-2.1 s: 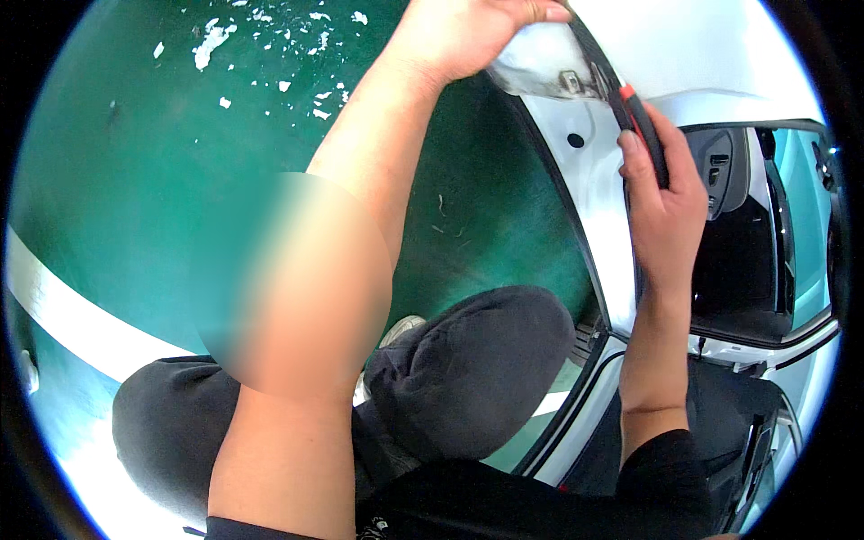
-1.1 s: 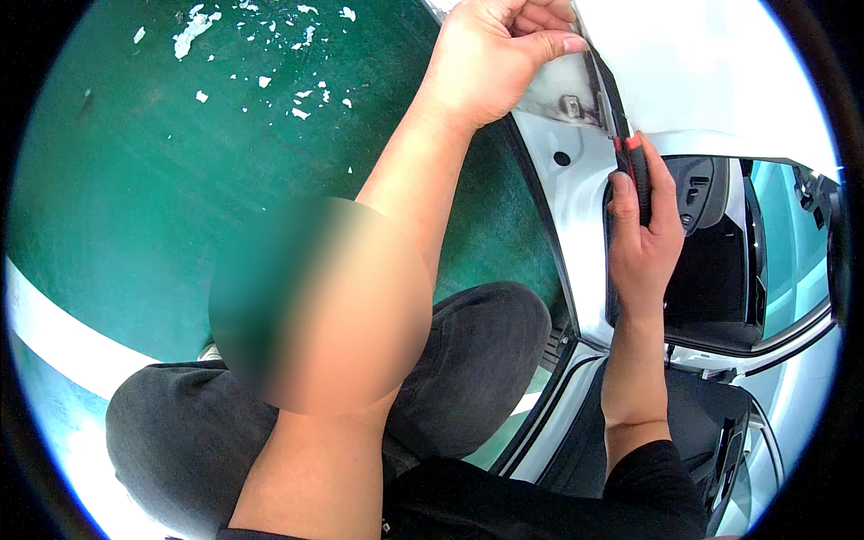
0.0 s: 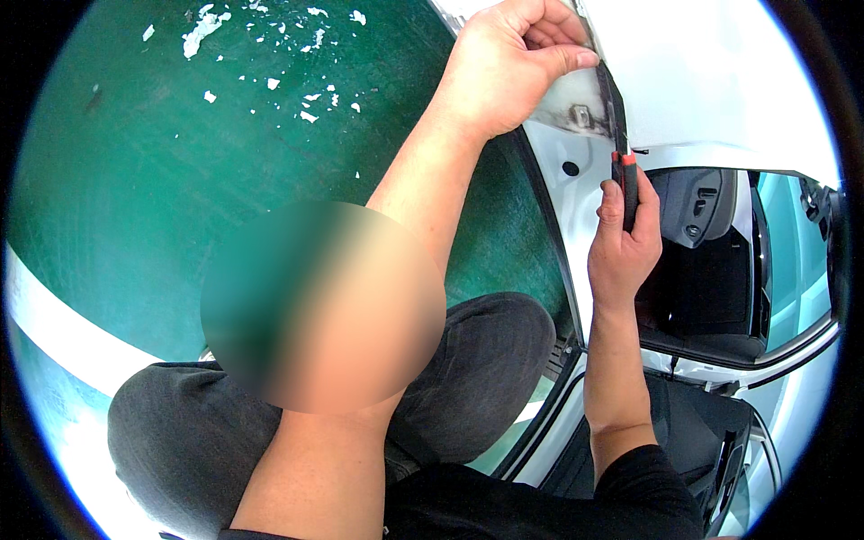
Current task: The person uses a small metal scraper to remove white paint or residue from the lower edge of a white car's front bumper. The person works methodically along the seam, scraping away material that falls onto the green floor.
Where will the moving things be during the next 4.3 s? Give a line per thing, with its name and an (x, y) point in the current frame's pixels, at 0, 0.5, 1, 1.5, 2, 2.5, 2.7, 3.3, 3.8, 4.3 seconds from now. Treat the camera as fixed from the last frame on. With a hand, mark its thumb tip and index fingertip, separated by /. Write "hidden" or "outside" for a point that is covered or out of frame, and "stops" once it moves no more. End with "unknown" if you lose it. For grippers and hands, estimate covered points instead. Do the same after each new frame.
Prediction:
left hand: (597, 57)/(588, 44) (617, 107)/(578, 72) (621, 104)/(580, 72) (619, 111)/(580, 74) (625, 111)/(583, 76) (629, 111)/(586, 78) (631, 112)/(586, 78) (628, 116)/(584, 82) stops

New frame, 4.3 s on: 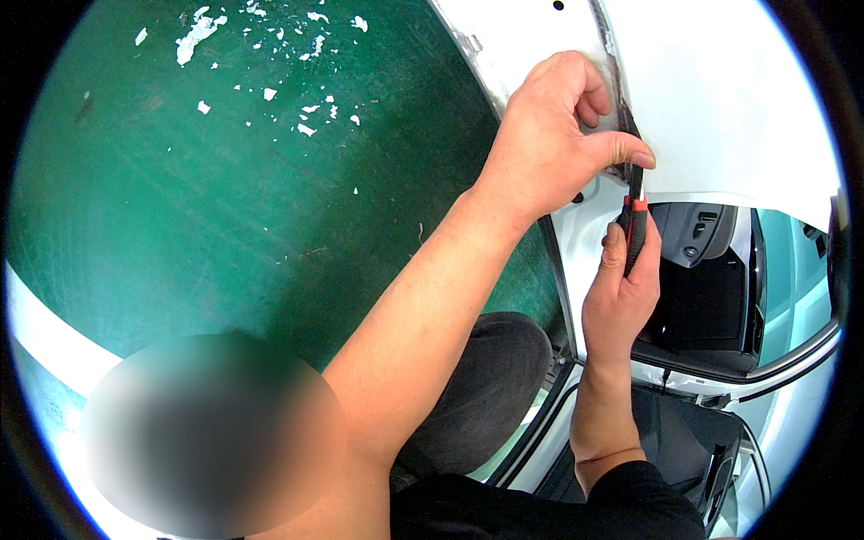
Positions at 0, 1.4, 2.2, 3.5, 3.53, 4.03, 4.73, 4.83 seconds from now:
metal scraper with red and black handle: (637, 204) (628, 212) (628, 214) (631, 206) (631, 205) (625, 209) (612, 216) (607, 216)
left hand: (638, 159)/(595, 116) (635, 173)/(591, 117) (627, 175)/(586, 116) (634, 164)/(584, 116) (633, 164)/(584, 116) (630, 170)/(585, 119) (614, 142)/(589, 116) (602, 130)/(589, 123)
right hand: (611, 230)/(630, 206) (600, 232)/(617, 212) (602, 233)/(621, 204) (609, 232)/(627, 207) (608, 232)/(626, 208) (602, 231)/(619, 208) (592, 241)/(614, 210) (591, 242)/(613, 211)

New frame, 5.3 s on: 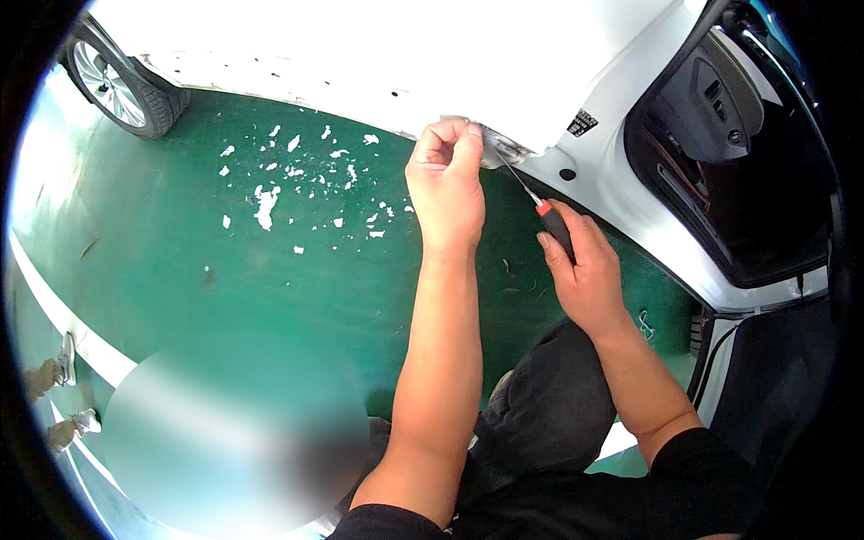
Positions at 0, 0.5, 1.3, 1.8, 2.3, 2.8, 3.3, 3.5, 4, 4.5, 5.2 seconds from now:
metal scraper with red and black handle: (543, 208) (556, 220) (557, 214) (558, 214) (554, 215) (546, 210) (518, 167) (466, 106) (433, 81) stops
left hand: (473, 126)/(474, 129) (448, 134)/(452, 135) (457, 125)/(448, 134) (471, 122)/(466, 124) (439, 131)/(444, 138) (422, 100)/(418, 98) (378, 104)/(395, 114) (391, 81)/(412, 103) (385, 54)/(410, 82) stops
right hand: (543, 238)/(551, 205) (552, 248)/(561, 216) (553, 242)/(559, 215) (553, 242)/(562, 215) (551, 243)/(559, 216) (544, 239)/(548, 212) (519, 201)/(522, 169) (477, 142)/(485, 113) (452, 115)/(464, 87) (446, 114)/(460, 86) (458, 111)/(463, 75)

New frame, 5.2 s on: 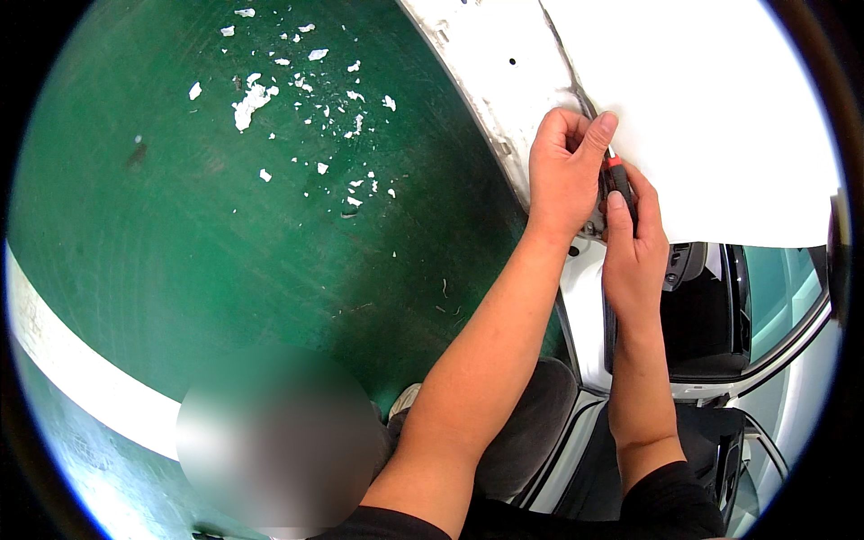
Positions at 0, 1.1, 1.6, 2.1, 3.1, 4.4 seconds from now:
metal scraper with red and black handle: (614, 162) (606, 160) (606, 163) (604, 169) (604, 176) (606, 185)
left hand: (610, 116)/(592, 142) (610, 115)/(591, 144) (609, 116)/(595, 141) (610, 121)/(596, 144) (612, 132)/(596, 154) (613, 143)/(595, 162)
right hand: (615, 198)/(618, 170) (611, 200)/(611, 159) (610, 202)/(612, 159) (606, 206)/(611, 162) (607, 214)/(611, 172) (609, 221)/(613, 180)

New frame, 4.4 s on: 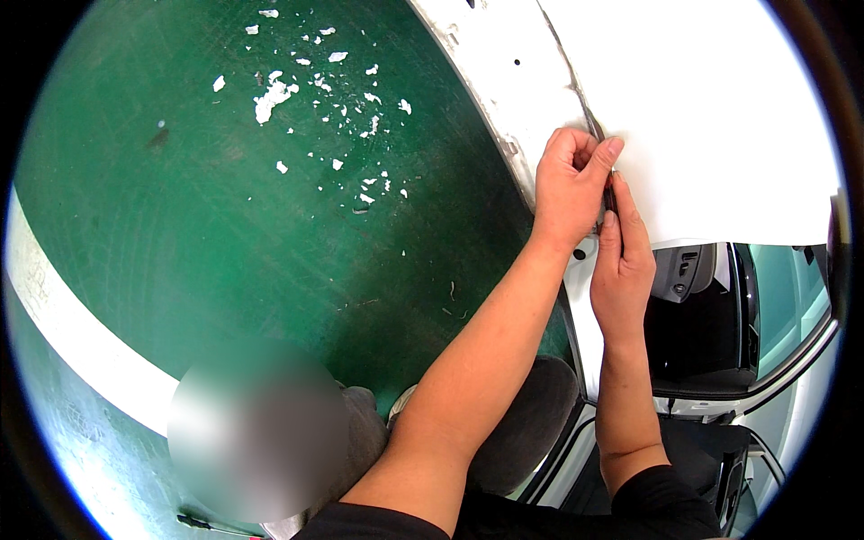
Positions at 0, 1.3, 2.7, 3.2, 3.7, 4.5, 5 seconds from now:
metal scraper with red and black handle: (609, 182) (609, 193) (611, 202) (610, 206) (611, 209) (611, 214) (611, 219)
right hand: (611, 218)/(616, 178) (609, 228)/(616, 190) (610, 237)/(618, 198) (609, 239)/(618, 202) (610, 243)/(617, 206) (611, 247)/(618, 211) (610, 251)/(618, 215)

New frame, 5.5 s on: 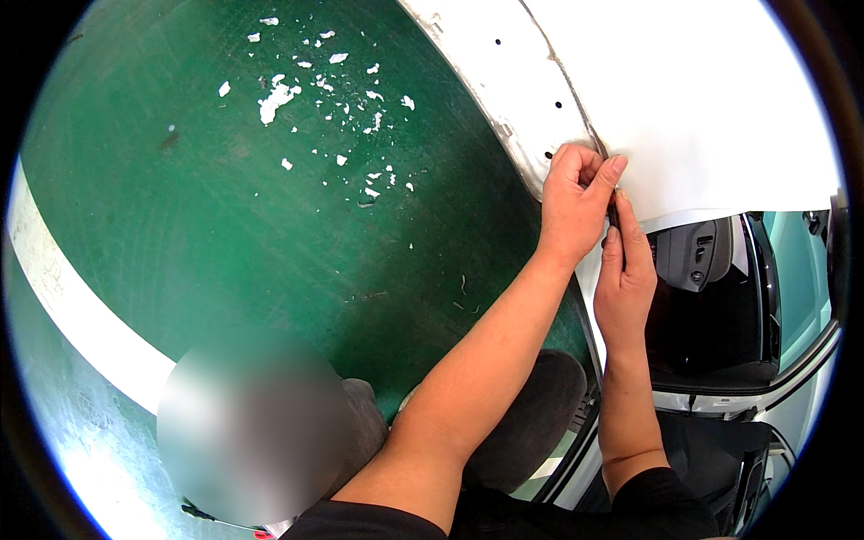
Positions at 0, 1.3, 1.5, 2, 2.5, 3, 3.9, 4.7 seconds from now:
metal scraper with red and black handle: (613, 198) (612, 203) (612, 204) (597, 205) (601, 215) (616, 213) (608, 139) (605, 134)
left hand: (619, 161)/(600, 180) (620, 166)/(600, 180) (619, 167)/(599, 181) (591, 158)/(581, 173) (548, 81)/(543, 87) (550, 83)/(546, 91) (560, 87)/(557, 90) (564, 79)/(559, 92)
right hand: (614, 233)/(619, 194) (612, 238)/(617, 201) (610, 240)/(617, 202) (595, 242)/(607, 204) (596, 245)/(607, 205) (616, 250)/(622, 207) (618, 171)/(612, 126) (617, 161)/(609, 119)

